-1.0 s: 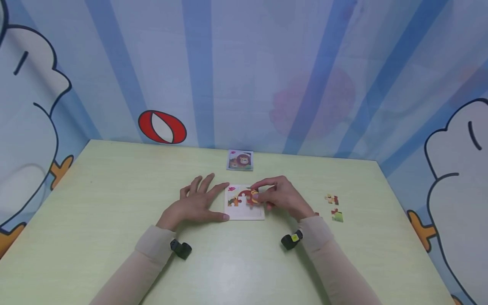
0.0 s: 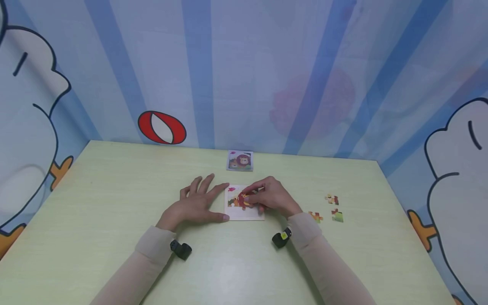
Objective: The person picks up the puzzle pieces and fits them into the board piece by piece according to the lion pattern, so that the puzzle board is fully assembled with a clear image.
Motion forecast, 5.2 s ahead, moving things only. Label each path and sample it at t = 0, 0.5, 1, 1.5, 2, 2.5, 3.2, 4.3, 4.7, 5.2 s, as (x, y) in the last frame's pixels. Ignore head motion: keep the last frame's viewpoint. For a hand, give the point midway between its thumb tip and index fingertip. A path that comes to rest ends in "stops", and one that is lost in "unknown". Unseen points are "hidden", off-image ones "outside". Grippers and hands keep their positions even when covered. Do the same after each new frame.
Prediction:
puzzle piece with yellow lion cheek and red edge: (332, 200) (332, 200) (332, 200) (332, 200) (332, 200) (332, 200) (332, 200) (330, 196) (323, 192) (314, 193)
right hand: (243, 194) (243, 193) (246, 194) (246, 193) (256, 187) (279, 184) (317, 187) (325, 192) (319, 187) (310, 186)

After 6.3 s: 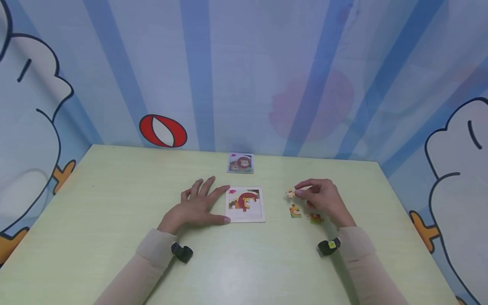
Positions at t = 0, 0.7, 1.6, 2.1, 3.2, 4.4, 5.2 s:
puzzle piece with yellow lion cheek and red edge: (292, 195) (274, 197) (259, 201) (253, 202) stops
right hand: (290, 188) (274, 191) (259, 194) (255, 196) (254, 197) (251, 196) (268, 191)

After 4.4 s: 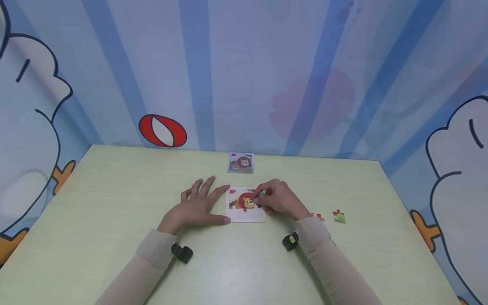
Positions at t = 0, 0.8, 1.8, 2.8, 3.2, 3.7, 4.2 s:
corner puzzle piece with orange cub face: (295, 212) (295, 212) (296, 210) (295, 207) (291, 203) (283, 203) (273, 203)
right hand: (251, 196) (268, 191) (290, 201) (289, 201) (286, 195) (279, 195) (268, 196)

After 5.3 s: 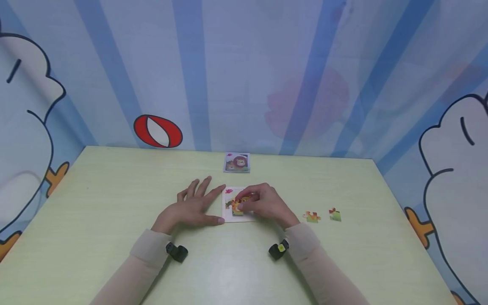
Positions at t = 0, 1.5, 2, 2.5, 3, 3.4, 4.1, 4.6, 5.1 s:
right hand: (237, 200) (232, 204) (232, 203) (240, 198) (262, 198) (278, 200) (300, 203) (306, 209) (307, 211)

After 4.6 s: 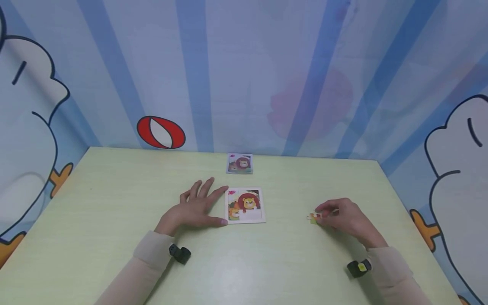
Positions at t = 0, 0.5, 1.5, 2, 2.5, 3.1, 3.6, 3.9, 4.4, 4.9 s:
yellow and green edge puzzle piece: (315, 218) (313, 217) (302, 206) (294, 205) (287, 203) (277, 203) (271, 205) (267, 205) (261, 206) (258, 207)
right hand: (310, 211) (311, 212) (299, 199) (292, 196) (286, 196) (276, 196) (270, 197) (266, 197) (261, 197) (258, 198)

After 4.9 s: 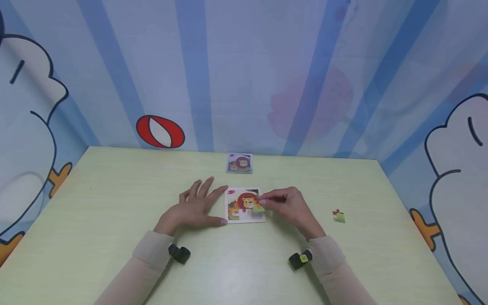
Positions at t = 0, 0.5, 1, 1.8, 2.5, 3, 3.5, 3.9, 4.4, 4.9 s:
yellow and green edge puzzle piece: (258, 207) (253, 209) (250, 210) (246, 213) stops
right hand: (257, 198) (253, 200) (251, 202) (248, 204) (245, 205) (247, 205) (248, 206) (247, 206) (246, 206) (254, 199)

